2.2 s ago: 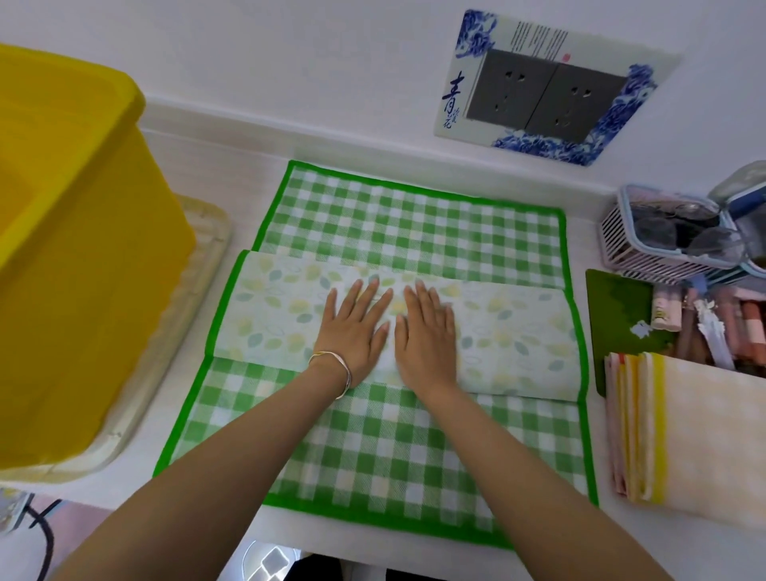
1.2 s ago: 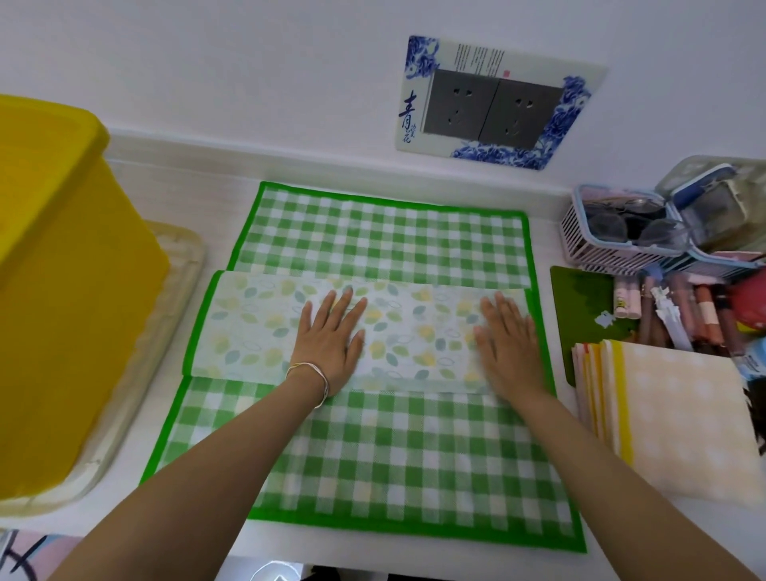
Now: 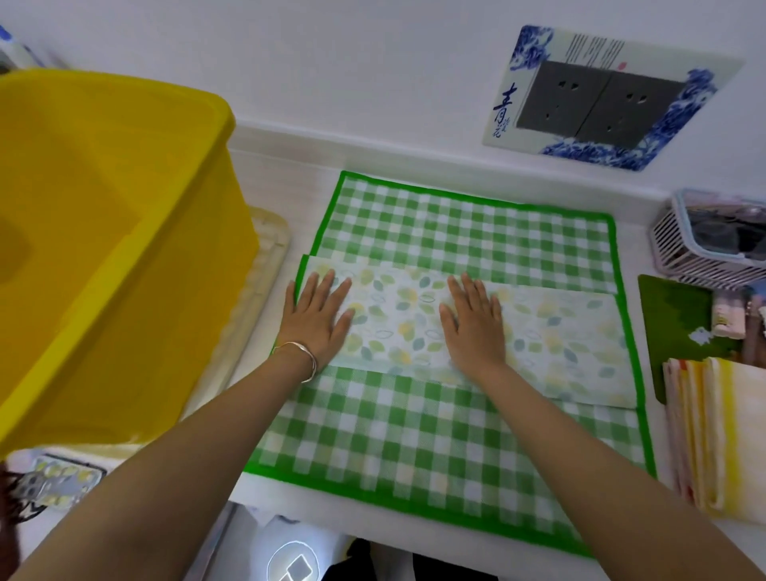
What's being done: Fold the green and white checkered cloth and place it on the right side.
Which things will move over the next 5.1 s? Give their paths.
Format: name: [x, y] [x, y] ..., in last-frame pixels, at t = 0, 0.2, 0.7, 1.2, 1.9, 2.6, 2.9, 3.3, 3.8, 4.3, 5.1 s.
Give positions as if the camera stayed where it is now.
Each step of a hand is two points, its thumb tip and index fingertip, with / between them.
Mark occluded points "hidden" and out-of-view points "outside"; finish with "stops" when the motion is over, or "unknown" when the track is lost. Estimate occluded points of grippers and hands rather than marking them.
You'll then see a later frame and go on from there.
pale lemon-print cloth with green trim: [461, 334] [461, 334] [449, 328] [445, 344] [459, 369] [480, 333] [483, 324] [480, 318] stops
left hand: [351, 310]/[346, 276] [392, 297]/[383, 263] [389, 271]/[384, 272] [385, 344]/[375, 337] [370, 396]/[401, 377] [387, 363]/[390, 368] [414, 368]/[397, 377] [407, 353]/[396, 362] [413, 360]/[403, 350] [434, 441]/[452, 387] [437, 441]/[454, 388]
right hand: [445, 305]/[453, 277] [430, 335]/[439, 305] [443, 381]/[437, 376] [498, 385]/[486, 371] [469, 479]/[458, 452] [507, 410]/[504, 446] [535, 385]/[523, 395] [501, 397]/[512, 406] [510, 393]/[522, 407] [476, 418]/[486, 379] [511, 440]/[529, 407]

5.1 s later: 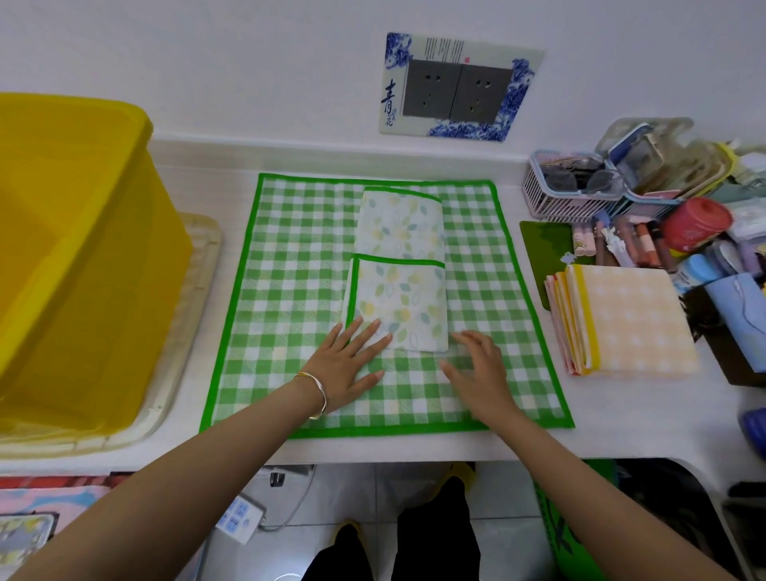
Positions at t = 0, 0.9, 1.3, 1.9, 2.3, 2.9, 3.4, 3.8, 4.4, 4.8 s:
pale lemon-print cloth with green trim: [399, 268] [412, 263] [413, 268] [410, 273] [410, 273] [409, 287] [407, 326] [408, 322] [414, 274] [411, 277]
left hand: [382, 369]/[390, 329] [368, 304]/[356, 297] [372, 315]/[361, 306] [397, 352]/[403, 326] [397, 355]/[400, 321] [385, 368]/[394, 342] [323, 392]/[387, 351] [351, 350]/[368, 318] [366, 303]/[360, 304] [366, 302]/[352, 285]
right hand: [441, 358]/[452, 332] [446, 333]/[455, 346] [455, 338]/[456, 345] [421, 368]/[419, 332] [462, 377]/[455, 339] [452, 353]/[439, 334] [444, 388]/[432, 338] [452, 352]/[438, 331] [446, 302]/[452, 312] [444, 298]/[458, 298]

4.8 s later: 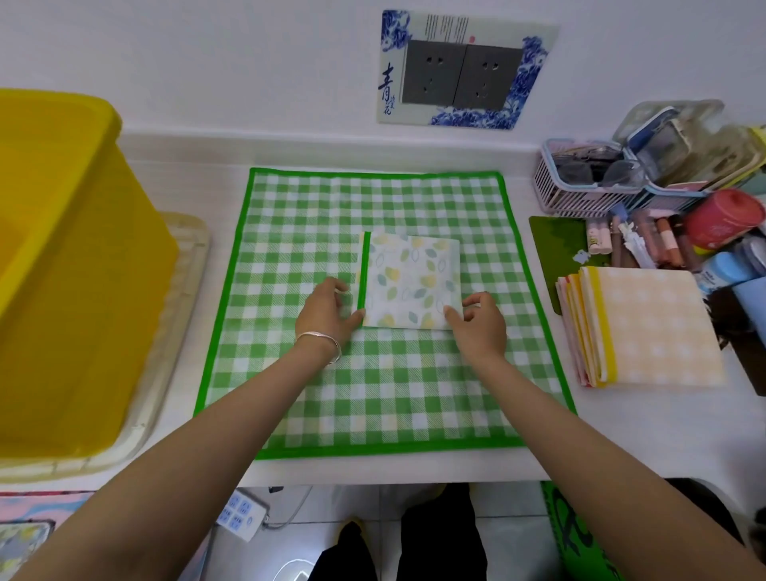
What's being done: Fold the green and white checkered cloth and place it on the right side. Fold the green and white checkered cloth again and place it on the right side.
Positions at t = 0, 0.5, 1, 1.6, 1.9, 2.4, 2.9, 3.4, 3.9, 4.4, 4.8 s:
pale lemon-print cloth with green trim: [410, 281] [410, 281] [410, 281] [410, 281] [409, 279] [414, 288] [585, 266] [670, 327] [652, 328] [659, 321] [659, 321]
left hand: [363, 309]/[348, 290] [380, 347]/[386, 308] [384, 348]/[389, 309] [379, 357]/[373, 315] [360, 308]/[355, 309] [377, 294]/[366, 297] [529, 255]/[528, 255] [615, 321]/[594, 316] [600, 319]/[590, 314] [511, 338]/[501, 321] [385, 436]/[377, 370]
right hand: [447, 304]/[462, 304] [395, 347]/[396, 310] [440, 357]/[439, 318] [445, 352]/[444, 317] [444, 332]/[446, 306] [445, 299]/[446, 299] [628, 283]/[617, 273] [721, 323]/[723, 320] [689, 324]/[700, 318] [586, 308]/[592, 277] [421, 420]/[411, 383]

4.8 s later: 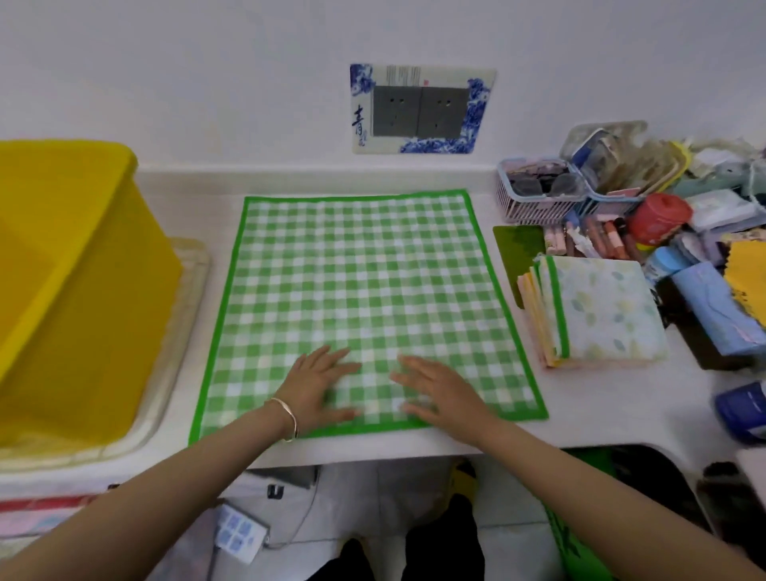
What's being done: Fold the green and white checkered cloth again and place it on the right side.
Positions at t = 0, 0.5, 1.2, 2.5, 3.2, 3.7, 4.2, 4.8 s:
left hand: [366, 413]/[361, 362] [344, 434]/[350, 374] [325, 353]/[289, 359] [337, 286]/[330, 275] [373, 315]/[361, 291] [371, 314]/[361, 292] [316, 317]/[317, 294] [317, 349]/[303, 302]
right hand: [400, 402]/[391, 371] [388, 417]/[380, 410] [396, 365]/[426, 372] [395, 287]/[400, 277] [431, 311]/[432, 295] [407, 307]/[408, 287] [373, 314]/[379, 293] [365, 328]/[363, 301]

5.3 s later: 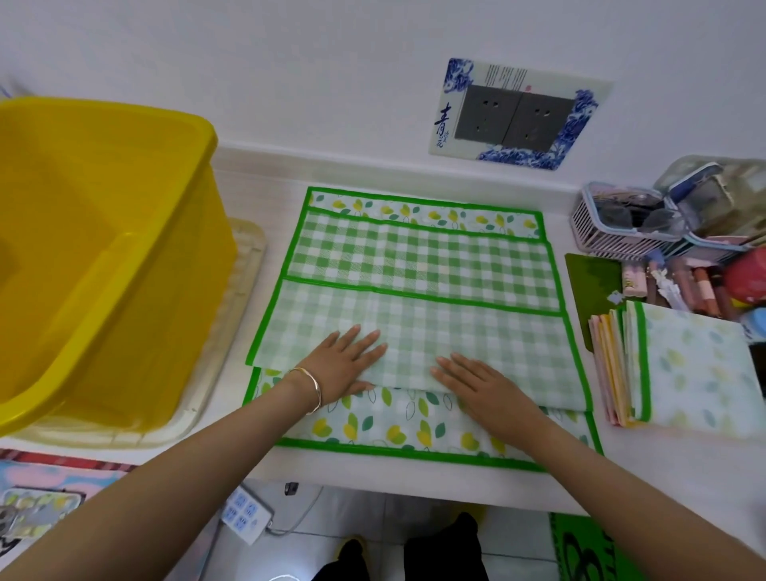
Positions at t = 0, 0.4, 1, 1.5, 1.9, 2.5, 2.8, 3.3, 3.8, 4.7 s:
green and white checkered cloth: [421, 303] [422, 304] [429, 329] [414, 312] stops
left hand: [372, 380]/[383, 339] [368, 361]/[383, 344] [375, 313]/[365, 312] [370, 270]/[365, 269] [381, 285]/[394, 260] [417, 305]/[412, 277] [415, 304]/[411, 276] [414, 304]/[411, 276] [407, 302]/[408, 278] [391, 272]/[383, 246]
right hand: [470, 399]/[435, 358] [475, 379]/[452, 356] [481, 321]/[482, 327] [451, 277]/[457, 276] [450, 277]/[453, 270] [427, 302]/[424, 282] [461, 309]/[461, 283] [510, 302]/[520, 281] [429, 293]/[432, 270] [429, 341]/[426, 328]

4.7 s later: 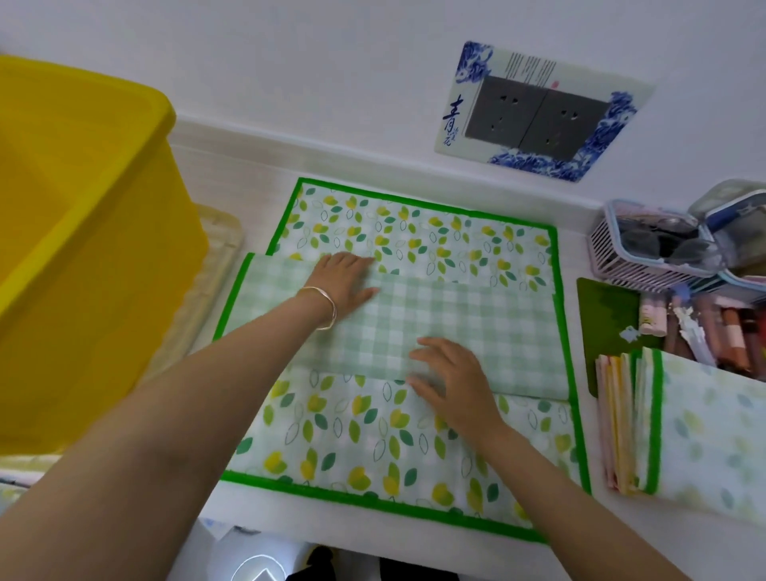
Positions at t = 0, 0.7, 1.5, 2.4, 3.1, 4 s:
green and white checkered cloth: [395, 328] [394, 335] [418, 364] [423, 320] [434, 309] [425, 310]
left hand: [377, 284]/[372, 253] [339, 313]/[338, 303] [355, 412]/[380, 376] [330, 385]/[347, 379] [369, 353]/[351, 359] [394, 428]/[411, 375]
right hand: [409, 372]/[409, 354] [468, 344]/[462, 336] [457, 486]/[429, 467] [464, 412]/[458, 422] [460, 375]/[469, 371] [413, 415]/[426, 373]

